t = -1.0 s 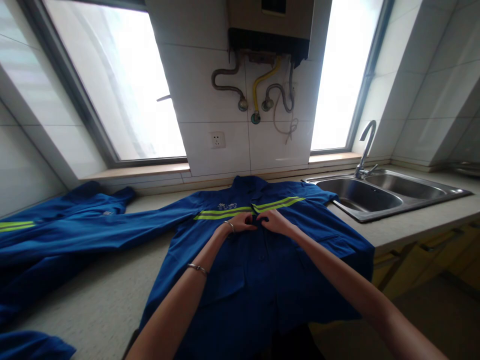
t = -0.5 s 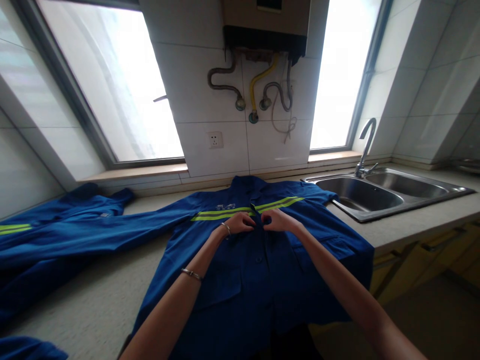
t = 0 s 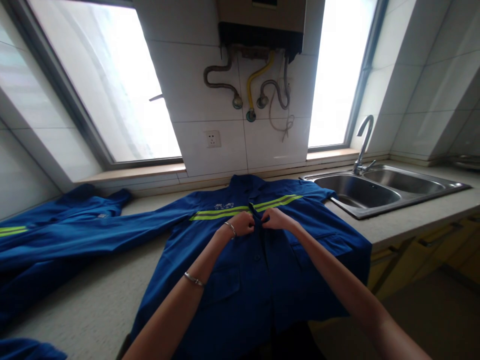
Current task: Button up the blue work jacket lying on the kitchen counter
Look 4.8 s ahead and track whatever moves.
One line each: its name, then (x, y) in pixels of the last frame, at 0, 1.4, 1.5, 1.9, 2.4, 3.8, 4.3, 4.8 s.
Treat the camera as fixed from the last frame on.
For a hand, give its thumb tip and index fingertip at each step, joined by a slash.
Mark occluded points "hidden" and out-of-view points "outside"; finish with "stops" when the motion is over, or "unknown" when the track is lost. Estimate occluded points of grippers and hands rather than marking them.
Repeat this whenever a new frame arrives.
left hand: (252, 228)/(252, 233) (253, 218)/(255, 220) (253, 219)/(254, 222) (253, 222)/(255, 222) (254, 223)/(255, 222) (256, 223)/(247, 217) (256, 221)/(250, 212) (256, 220)/(248, 212)
right hand: (264, 225)/(261, 226) (259, 217)/(255, 217) (259, 218)/(255, 217) (258, 219)/(254, 218) (259, 221)/(255, 221) (260, 225)/(255, 214) (259, 222)/(261, 212) (260, 221)/(260, 211)

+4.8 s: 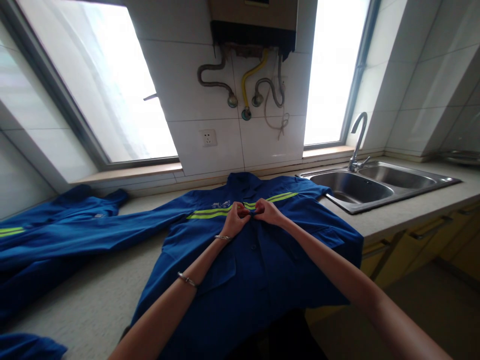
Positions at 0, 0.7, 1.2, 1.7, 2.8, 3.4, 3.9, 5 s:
left hand: (251, 217)/(243, 209) (251, 216)/(243, 209) (252, 216)/(243, 210) (252, 216)/(248, 216) (251, 219)/(250, 224) stops

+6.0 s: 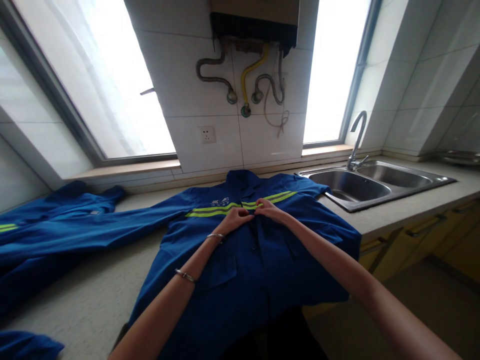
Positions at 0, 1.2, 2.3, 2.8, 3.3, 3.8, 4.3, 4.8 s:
left hand: (253, 215)/(250, 220) (246, 219)/(243, 207) (240, 204)/(239, 197) (238, 203)/(239, 202) (251, 237)/(241, 241) (254, 236)/(246, 240) (251, 238)/(250, 237) (251, 223)/(252, 224)
right hand: (255, 213)/(256, 206) (259, 220)/(255, 217) (256, 210)/(252, 207) (261, 222)/(257, 229) (264, 229)/(267, 230) (262, 226)/(253, 226) (264, 230)/(258, 227) (258, 222)/(255, 218)

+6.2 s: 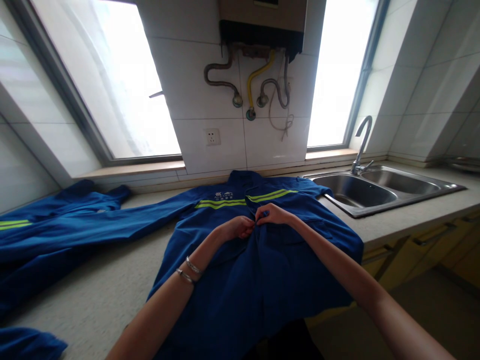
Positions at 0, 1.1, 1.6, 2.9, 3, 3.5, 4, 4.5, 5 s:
left hand: (257, 226)/(254, 229) (264, 234)/(261, 235) (262, 234)/(260, 234) (260, 234)/(260, 231) (259, 233)/(259, 232) (259, 230)/(259, 230) (260, 228)/(259, 229) (251, 221)/(252, 220) (247, 220)/(249, 218)
right hand: (256, 225)/(256, 222) (258, 228)/(256, 224) (260, 226)/(257, 223) (261, 226)/(257, 220) (261, 227)/(256, 220) (261, 225)/(256, 219) (262, 227)/(255, 220) (257, 219)/(251, 211) (253, 221)/(250, 217)

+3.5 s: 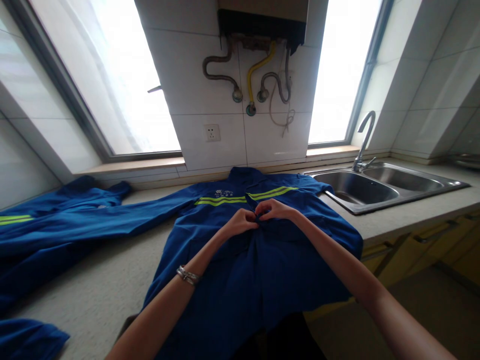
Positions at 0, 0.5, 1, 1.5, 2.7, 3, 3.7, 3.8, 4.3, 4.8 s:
left hand: (258, 226)/(259, 226) (259, 224)/(258, 225) (251, 217)/(252, 216) (246, 216)/(248, 214) (248, 218)/(249, 218) (248, 218)/(248, 219) (248, 217)/(250, 215) (248, 217)/(250, 215) (248, 217)/(249, 216) (249, 219)/(248, 219)
right hand: (261, 221)/(256, 215) (262, 223)/(255, 216) (256, 216)/(250, 207) (252, 217)/(249, 213) stops

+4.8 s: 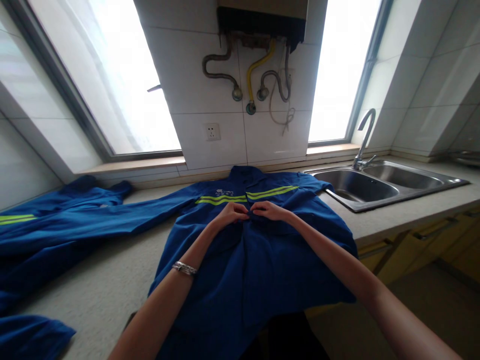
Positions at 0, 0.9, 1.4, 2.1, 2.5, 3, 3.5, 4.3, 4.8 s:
blue work jacket with yellow reflective stripes: (251, 243) (250, 244) (250, 244) (250, 245) (250, 245) (250, 244) (250, 246) (250, 251) (251, 254)
left hand: (249, 218)/(249, 217) (249, 216)/(249, 213) (249, 215)/(250, 214) (250, 216)/(249, 216) (249, 213)/(249, 214) (249, 212)/(249, 214) (250, 210)/(243, 217) (250, 217)/(244, 226) (253, 237)/(246, 243)
right hand: (253, 213)/(249, 214) (252, 211)/(250, 212) (252, 211)/(250, 212) (253, 211)/(250, 212) (252, 210)/(249, 210) (252, 212)/(249, 210) (249, 240)/(245, 233) (271, 270)/(267, 262) (297, 262)/(289, 250)

